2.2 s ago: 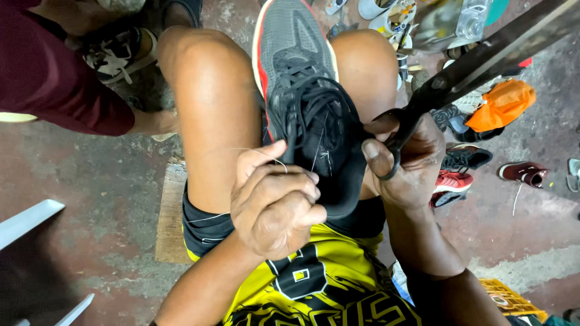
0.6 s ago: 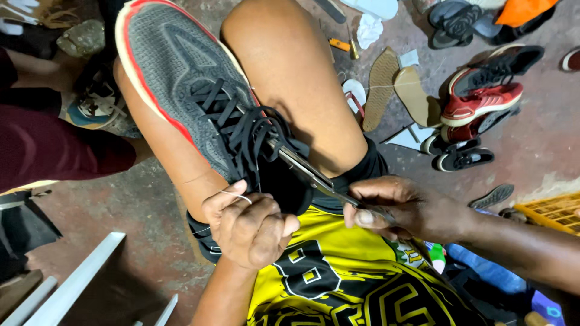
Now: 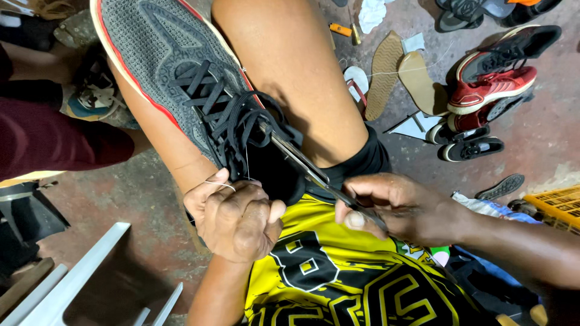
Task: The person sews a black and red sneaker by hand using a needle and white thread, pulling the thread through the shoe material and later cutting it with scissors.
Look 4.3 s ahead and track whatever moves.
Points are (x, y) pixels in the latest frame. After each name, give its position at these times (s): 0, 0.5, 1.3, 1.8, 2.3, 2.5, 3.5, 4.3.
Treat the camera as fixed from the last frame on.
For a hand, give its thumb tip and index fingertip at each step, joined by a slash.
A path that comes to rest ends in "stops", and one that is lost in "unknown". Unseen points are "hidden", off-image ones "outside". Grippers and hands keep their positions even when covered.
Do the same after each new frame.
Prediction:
black and red sneaker: (192, 86) (190, 85) (197, 81) (145, 151) (167, 122) (174, 109) (206, 41) (233, 48)
large black scissors: (304, 166) (283, 150) (313, 176) (391, 60) hidden hidden hidden hidden
white thread: (217, 184) (220, 179) hidden hidden hidden (129, 230) (126, 195) (154, 169)
left hand: (283, 195)/(265, 202) (288, 187)/(267, 197) (286, 204)/(256, 192) (205, 208)/(189, 189) (194, 197)/(165, 167) (200, 175)/(194, 149) (224, 134)/(212, 91) (229, 116)/(224, 106)
right hand: (345, 220)/(344, 225) (317, 198)/(317, 203) (380, 225)/(373, 221) (401, 94)/(392, 103) (369, 76)/(365, 82) (369, 69)/(366, 75) (256, 77)/(244, 46) (267, 71)/(256, 60)

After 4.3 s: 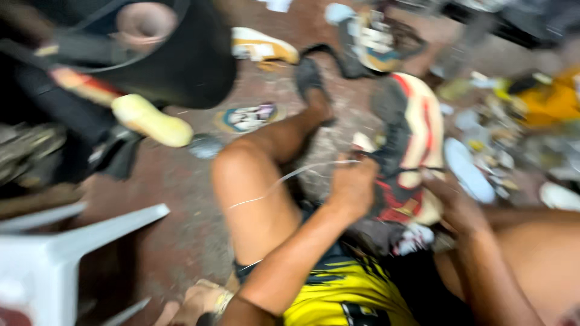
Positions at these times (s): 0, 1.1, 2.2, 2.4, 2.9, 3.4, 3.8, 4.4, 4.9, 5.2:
black and red sneaker: (408, 149) (411, 137) (383, 150) (393, 144) (397, 142) (395, 139) (410, 138) (429, 138) (412, 143) (408, 142)
white thread: (285, 178) (286, 180) (270, 194) (270, 195) (273, 192) (281, 183) (282, 193) (275, 190) (277, 177) (279, 176)
left hand: (367, 182)/(372, 174) (385, 175)/(389, 153) (367, 170)/(375, 168) (365, 162)/(377, 160) (368, 161)/(377, 160) (374, 184)/(385, 154) (396, 191)/(398, 173) (349, 151)/(342, 145) (379, 183)/(381, 169) (372, 177)/(374, 159)
right hand: (424, 174)/(409, 164) (426, 180)/(421, 148) (386, 192)/(399, 145) (394, 192)/(402, 146) (404, 188)/(402, 150) (414, 183)/(401, 154) (437, 180)/(411, 162) (461, 155)/(410, 150) (438, 170)/(411, 160) (419, 190)/(416, 165)

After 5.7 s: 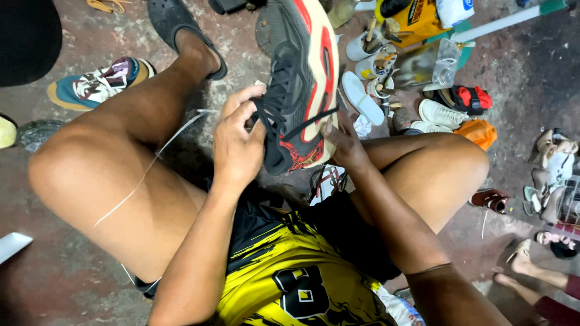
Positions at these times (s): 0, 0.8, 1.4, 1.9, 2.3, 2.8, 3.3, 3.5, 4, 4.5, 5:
black and red sneaker: (301, 86) (298, 97) (297, 103) (302, 98) (293, 100) (316, 97) (303, 98) (303, 103) (281, 107) (286, 108) (275, 112)
white thread: (158, 155) (153, 152) (161, 160) (145, 149) (147, 174) (146, 186) (152, 193) (153, 188) (155, 184) (147, 179) (153, 189)
left hand: (263, 121)/(267, 105) (275, 131)/(274, 116) (282, 138)/(283, 132) (282, 142)/(272, 120) (262, 130)/(257, 115) (265, 135)/(274, 144) (232, 142)/(285, 107) (202, 119)/(292, 100) (208, 111)/(280, 97) (219, 114)/(289, 104) (199, 112)/(273, 97)
right hand: (326, 121)/(312, 97) (336, 100)/(301, 105) (339, 102)/(304, 106) (345, 104)/(315, 100) (336, 116)/(317, 97) (325, 147)/(313, 102) (319, 159)/(306, 108) (319, 163)/(309, 105) (308, 159)/(290, 117) (339, 68)/(301, 53) (301, 52)/(275, 48)

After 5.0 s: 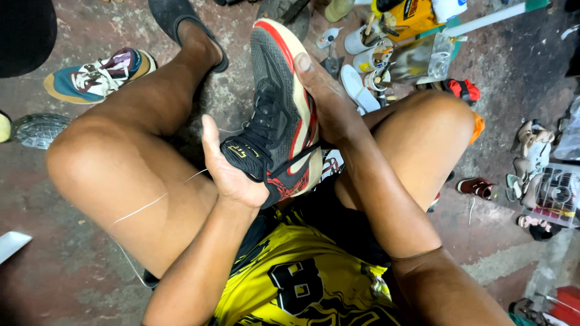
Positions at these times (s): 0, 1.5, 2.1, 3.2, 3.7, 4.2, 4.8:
black and red sneaker: (279, 116) (319, 120) (349, 112) (343, 110) (375, 124) (374, 114) (370, 125)
white thread: (159, 199) (209, 197) (238, 190) (239, 188) (230, 193) (237, 194) (237, 198)
left hand: (201, 118)/(276, 100) (359, 175)/(347, 128) (369, 162)/(374, 119) (376, 170)/(372, 121) (312, 149)/(337, 131) (300, 104)/(348, 111) (367, 192)/(370, 137)
right hand: (306, 56)/(276, 50) (426, 124)/(451, 95) (448, 113)/(465, 77) (443, 115)/(450, 88) (423, 150)/(427, 105) (407, 138)/(424, 99) (483, 131)/(465, 97)

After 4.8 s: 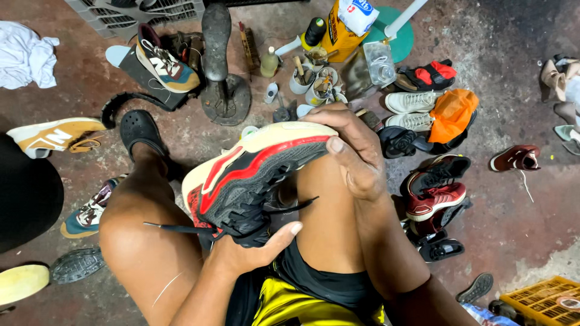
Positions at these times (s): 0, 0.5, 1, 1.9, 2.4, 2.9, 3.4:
black and red sneaker: (254, 179) (239, 188) (232, 188) (260, 180) (263, 175) (262, 161) (258, 174)
white thread: (167, 287) (161, 288) (158, 288) (166, 287) (166, 282) (172, 266) (175, 280)
left hand: (294, 227)/(276, 181) (294, 223)/(272, 179) (285, 225)/(268, 187) (223, 215)/(254, 181) (202, 193)/(251, 169) (197, 177)/(256, 158) (195, 185)/(248, 159)
right hand: (334, 144)/(312, 122) (310, 154)/(298, 130) (296, 157)/(287, 130) (297, 147)/(278, 111) (297, 157)/(284, 110) (284, 165)/(285, 107) (277, 167)/(278, 114)

